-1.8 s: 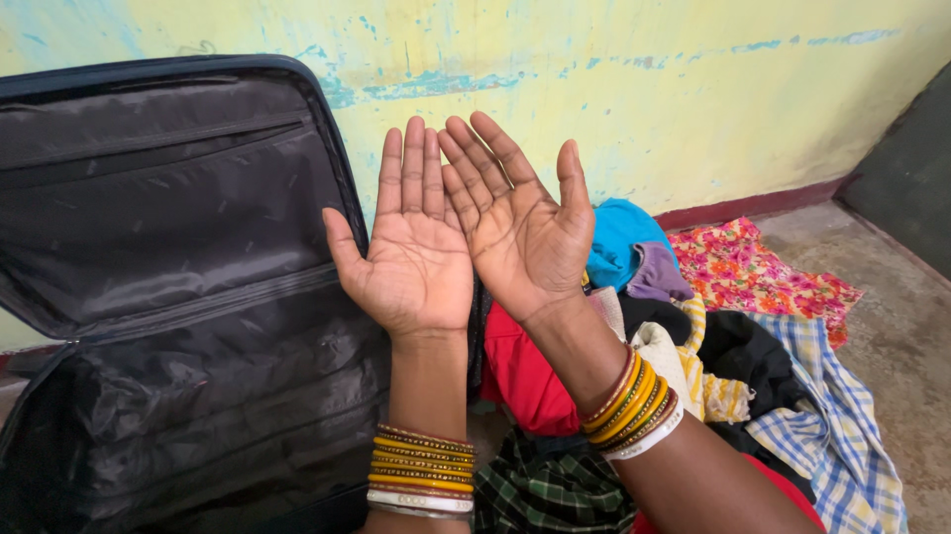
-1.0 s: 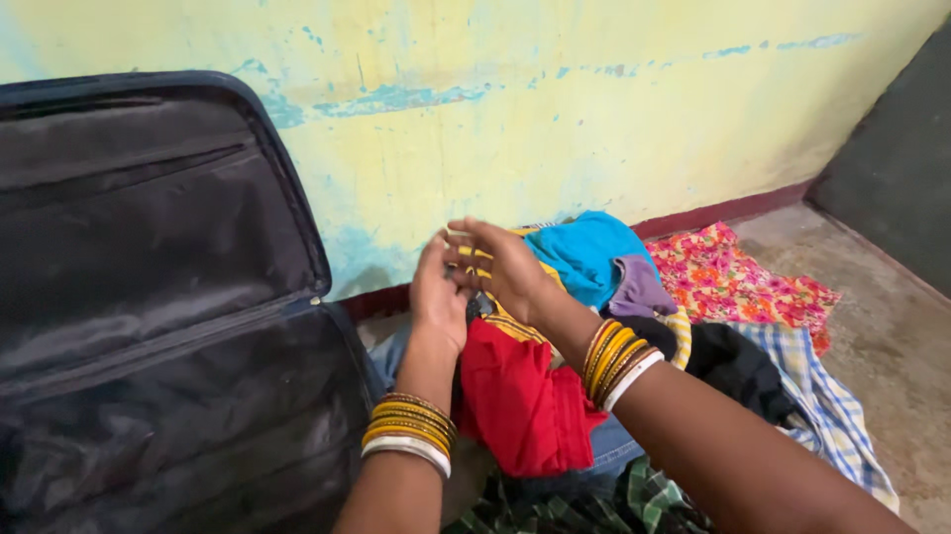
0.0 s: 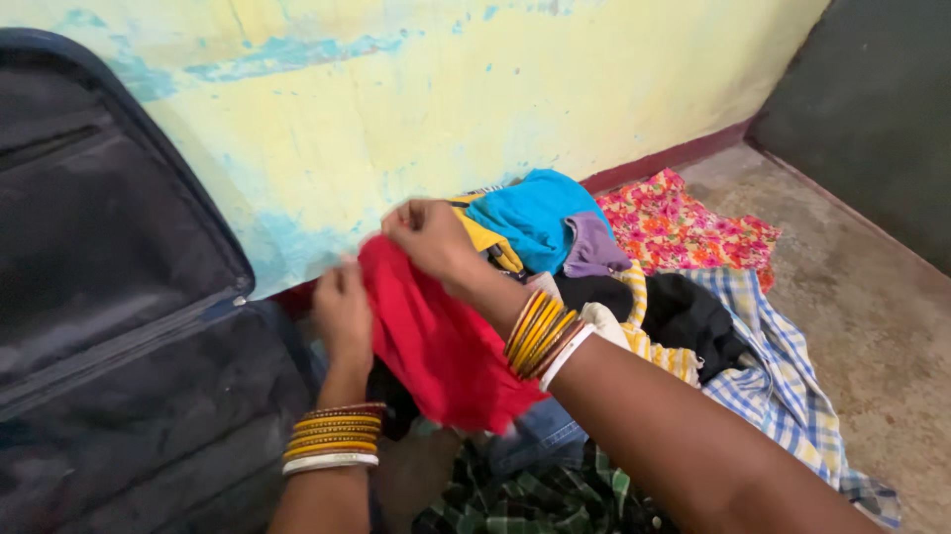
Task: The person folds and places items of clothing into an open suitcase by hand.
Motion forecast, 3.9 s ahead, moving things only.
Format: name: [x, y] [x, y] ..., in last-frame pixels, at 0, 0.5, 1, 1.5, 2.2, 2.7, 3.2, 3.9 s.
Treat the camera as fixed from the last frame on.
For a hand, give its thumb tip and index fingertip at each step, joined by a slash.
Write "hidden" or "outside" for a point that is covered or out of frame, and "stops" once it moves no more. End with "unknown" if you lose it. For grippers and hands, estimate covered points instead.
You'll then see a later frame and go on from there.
red drawstring pants: [443, 341] [310, 329] [323, 354] [320, 392] [325, 409] [323, 417] [327, 436] [358, 401]
left hand: [352, 258]/[357, 272] [190, 225]/[190, 203] [313, 284]/[295, 256] [293, 246]/[251, 233] [305, 266]/[202, 231] [270, 274]/[234, 271] [281, 254]/[249, 260] [294, 247]/[307, 278]
right hand: [389, 223]/[393, 228] [250, 268]/[266, 193] [315, 204]/[331, 197] [300, 237]/[323, 199] [355, 263]/[336, 224] [377, 242]/[363, 208] [307, 275]/[312, 232] [313, 249]/[317, 208]

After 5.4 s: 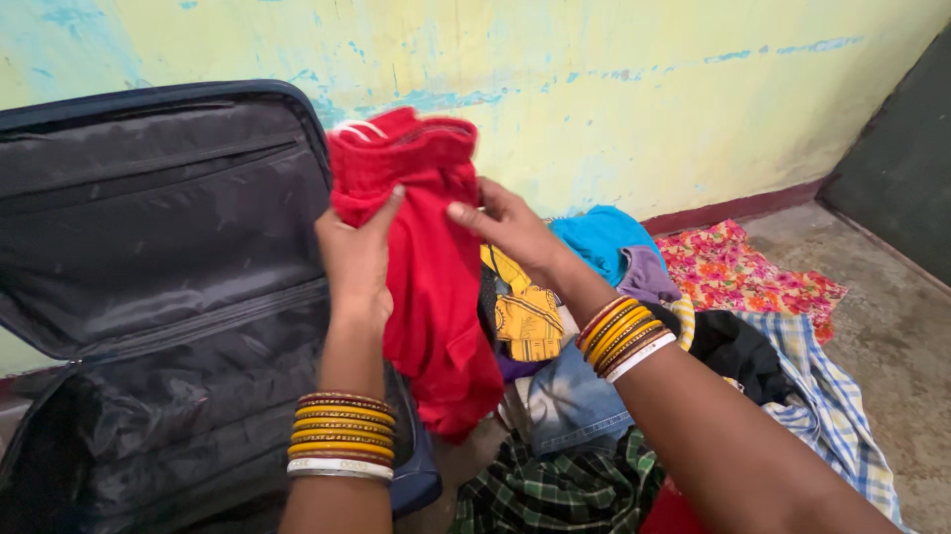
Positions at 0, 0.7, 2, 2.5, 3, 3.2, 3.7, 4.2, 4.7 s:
red drawstring pants: [426, 274] [459, 324] [414, 275] [439, 333] [467, 300] [463, 342] [470, 276] [446, 275] [447, 304]
left hand: [398, 191]/[385, 175] [421, 211]/[392, 203] [324, 166]/[326, 148] [378, 174]/[347, 183] [392, 246]/[381, 235] [405, 223]/[401, 203] [445, 299]/[440, 283] [391, 188]/[348, 155] [397, 212]/[373, 213]
right hand: [455, 211]/[454, 199] [444, 242]/[434, 225] [438, 287]/[437, 216] [428, 246]/[429, 175] [478, 167]/[487, 143] [430, 247]/[418, 172] [482, 148]/[471, 135] [477, 167]/[477, 162] [477, 245]/[473, 233]

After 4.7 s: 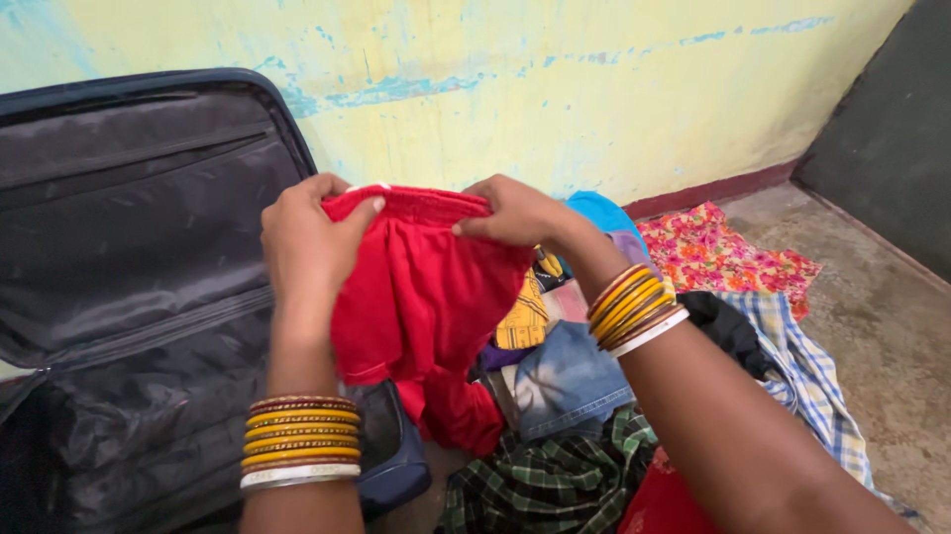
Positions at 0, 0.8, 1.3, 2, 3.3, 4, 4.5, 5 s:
red drawstring pants: [428, 297] [440, 300] [450, 273] [407, 240] [412, 223] [442, 315] [413, 288] [395, 252]
left hand: [373, 203]/[347, 204] [378, 183]/[377, 198] [381, 184]/[340, 146] [315, 143]/[277, 117] [339, 159]/[307, 148] [412, 251]/[419, 233] [357, 176]/[351, 168] [293, 160]/[287, 143]
right hand: [458, 235]/[453, 223] [416, 220]/[401, 171] [460, 164]/[439, 130] [431, 197]/[417, 188] [447, 160]/[448, 161] [398, 210]/[404, 224] [430, 237]/[416, 227] [441, 230]/[436, 221]

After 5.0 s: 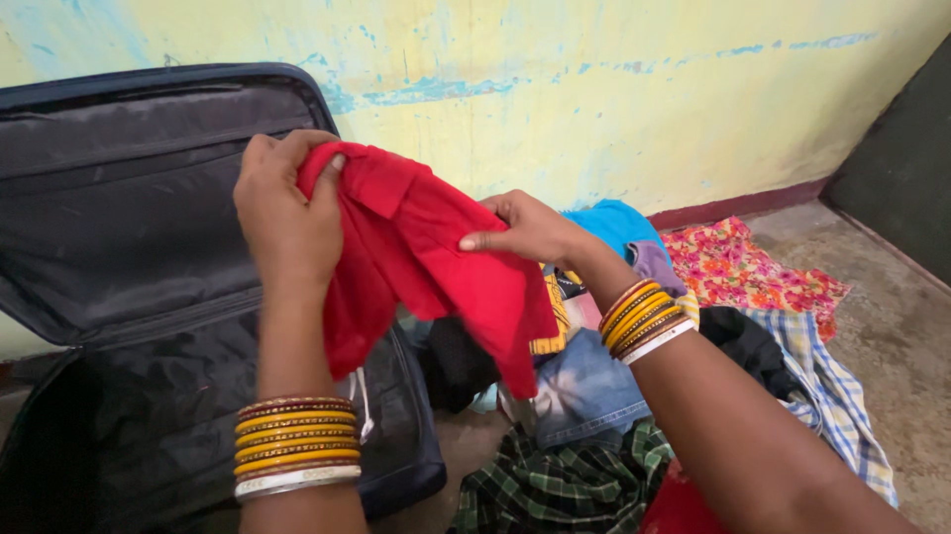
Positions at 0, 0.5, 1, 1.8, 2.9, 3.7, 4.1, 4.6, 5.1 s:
red drawstring pants: [423, 252] [425, 247] [422, 248] [456, 273] [410, 275] [406, 275] [406, 243] [419, 272] [422, 283]
left hand: [333, 158]/[328, 142] [352, 185]/[339, 180] [339, 174]/[331, 172] [452, 265]/[441, 248] [358, 173]/[381, 181] [364, 170]/[319, 149] [330, 172]/[297, 125] [354, 175]/[334, 150] [435, 229]/[387, 162]
right hand: [469, 233]/[463, 224] [493, 196]/[496, 199] [474, 193]/[475, 182] [486, 168]/[451, 177] [497, 153]/[449, 174] [473, 168]/[464, 120] [472, 178]/[471, 122] [477, 187]/[479, 155] [437, 214]/[444, 199]

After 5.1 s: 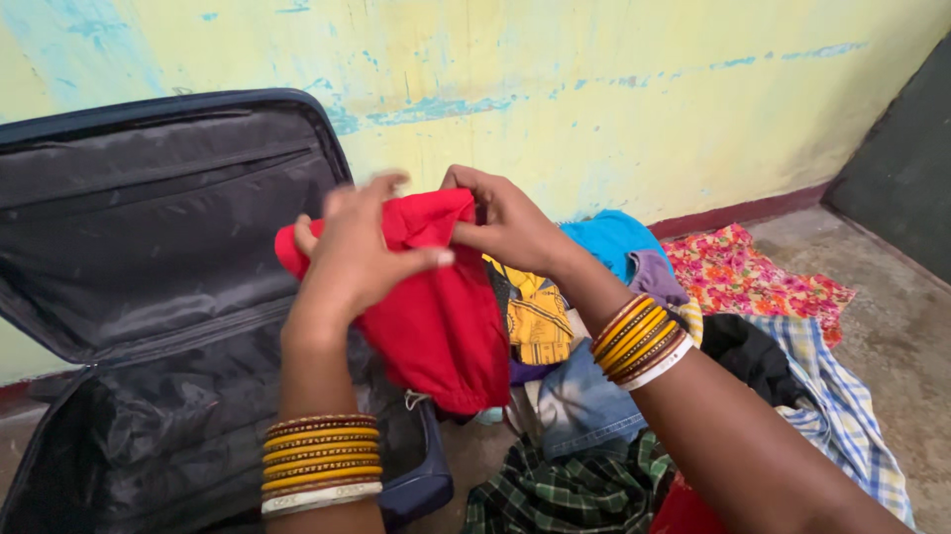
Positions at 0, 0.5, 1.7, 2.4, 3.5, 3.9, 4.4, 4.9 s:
red drawstring pants: [428, 297] [444, 288] [478, 281] [406, 249] [362, 244] [436, 268] [462, 249] [469, 259]
left hand: [440, 244]/[393, 180] [411, 214]/[394, 189] [493, 293]/[475, 243] [389, 252]/[395, 224] [333, 248]/[344, 228] [391, 270]/[402, 243] [416, 236]/[416, 232] [338, 237]/[347, 240]
right hand: [442, 229]/[448, 215] [448, 265]/[436, 245] [475, 211]/[466, 190] [456, 298]/[431, 196] [404, 307]/[402, 275] [469, 212]/[454, 200] [487, 178]/[491, 162] [491, 195]/[485, 183]

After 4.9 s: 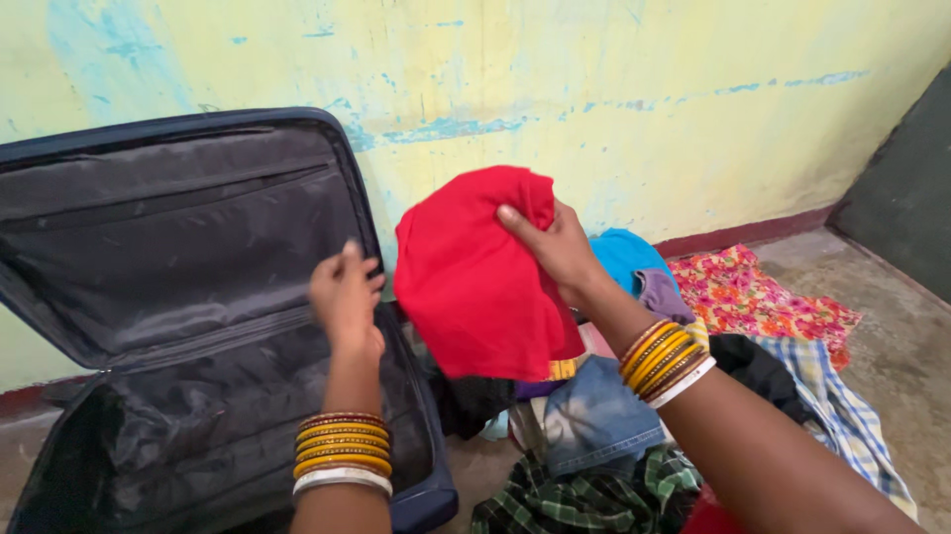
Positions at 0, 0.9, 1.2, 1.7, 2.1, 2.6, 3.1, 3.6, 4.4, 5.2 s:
red drawstring pants: [478, 274] [460, 284] [472, 276] [424, 284] [452, 258] [458, 241] [466, 254] [457, 266] [433, 288] [468, 270]
left hand: [353, 251]/[361, 254] [369, 242]/[415, 239] [430, 264]/[459, 261] [386, 246]/[413, 238] [459, 252]/[447, 240] [475, 276]/[435, 237] [454, 263]/[419, 251] [400, 270]/[368, 267] [409, 249]/[418, 254] [393, 249]/[408, 255]
right hand: [501, 213]/[495, 202] [510, 196]/[482, 199] [508, 208]/[489, 220] [436, 341]/[424, 234] [458, 234]/[467, 201] [500, 216]/[470, 217] [480, 224]/[461, 233] [528, 199]/[497, 208] [438, 265]/[428, 247] [512, 218]/[495, 215]

